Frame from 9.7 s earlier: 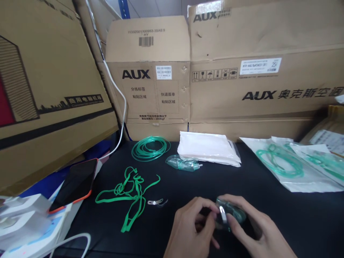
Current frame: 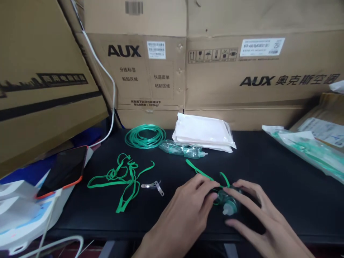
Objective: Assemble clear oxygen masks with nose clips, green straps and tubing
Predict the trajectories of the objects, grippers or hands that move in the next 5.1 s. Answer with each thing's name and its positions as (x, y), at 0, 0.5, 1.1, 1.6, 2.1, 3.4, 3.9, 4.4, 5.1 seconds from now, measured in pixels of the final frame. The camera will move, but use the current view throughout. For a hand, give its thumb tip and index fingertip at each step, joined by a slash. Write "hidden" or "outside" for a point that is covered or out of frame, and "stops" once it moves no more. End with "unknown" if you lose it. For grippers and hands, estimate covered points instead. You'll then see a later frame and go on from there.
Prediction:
clear green oxygen mask: (228, 201) (228, 206) (272, 194) (232, 202) (228, 206) (249, 212) hidden hidden (205, 188)
green elastic strap: (205, 177) (207, 183) (225, 187) (212, 180) (209, 181) (215, 186) (193, 158) (137, 171) hidden
left hand: (213, 192)/(225, 186) (212, 195)/(220, 195) (202, 185)/(207, 193) (218, 201)/(222, 200) (211, 196)/(217, 200) (214, 203)/(214, 208) (184, 165)/(188, 165) (137, 165)/(142, 163) (194, 182)/(196, 186)
right hand: (233, 212)/(225, 189) (234, 217)/(220, 196) (273, 207)/(262, 184) (244, 216)/(225, 192) (243, 224)/(220, 197) (254, 224)/(235, 204) unknown

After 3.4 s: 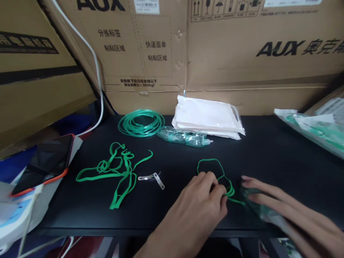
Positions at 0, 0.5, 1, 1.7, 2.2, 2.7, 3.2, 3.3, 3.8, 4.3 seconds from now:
clear green oxygen mask: (261, 206) hidden hidden (211, 181) (213, 178) (218, 182) (227, 183) (229, 184) (227, 184) (224, 185)
green elastic strap: (221, 178) (200, 148) (128, 163) hidden hidden hidden hidden hidden hidden hidden
metal nose clip: hidden hidden hidden hidden (203, 183) (209, 185) (216, 183) stops
left hand: (221, 196)/(220, 201) (188, 157)/(193, 156) (127, 156)/(135, 153) (198, 174)/(200, 177) (205, 187)/(207, 176) (199, 192)/(213, 184) (207, 197)/(214, 193) (210, 198)/(215, 191) (212, 194)/(218, 199) (215, 193)/(218, 197)

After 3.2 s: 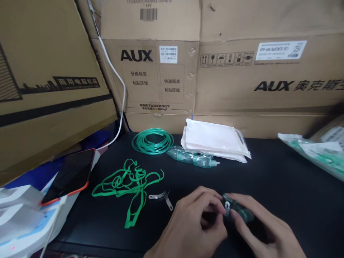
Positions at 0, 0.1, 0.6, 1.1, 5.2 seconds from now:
left hand: (218, 221)/(226, 218) (222, 224)/(227, 216) (224, 220)/(230, 225) (226, 219)/(230, 223) (194, 131)/(189, 125)
right hand: (231, 214)/(226, 202) (232, 213)/(227, 202) (230, 215)/(221, 198) (232, 217)/(223, 202) outside/(294, 228)

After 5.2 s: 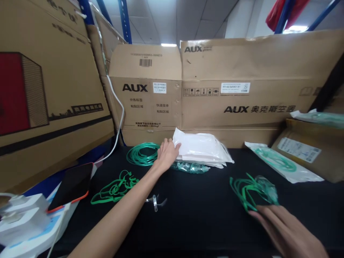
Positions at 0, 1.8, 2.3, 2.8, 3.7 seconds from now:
clear green oxygen mask: (267, 189) hidden hidden hidden (205, 200)
coiled green tubing: (247, 193) (211, 218) (175, 178) (151, 151) (148, 154)
green elastic strap: (248, 188) hidden hidden hidden (199, 208)
left hand: (179, 144)/(176, 140) outside unknown

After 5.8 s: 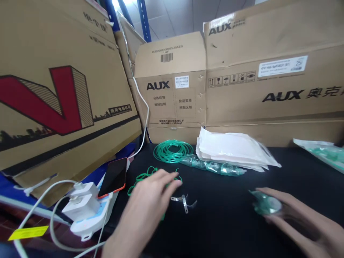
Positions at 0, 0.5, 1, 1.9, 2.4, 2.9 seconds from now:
clear green oxygen mask: hidden (241, 215) (241, 206) (253, 212) (252, 213) (254, 208)
metal nose clip: hidden (230, 202) (236, 212) (245, 209) (246, 212) (235, 221)
left hand: (178, 182)/(180, 178) (227, 208)/(225, 195) (230, 207)/(237, 209) (242, 219)/(248, 220) (244, 220)/(251, 225) (228, 220)/(232, 224)

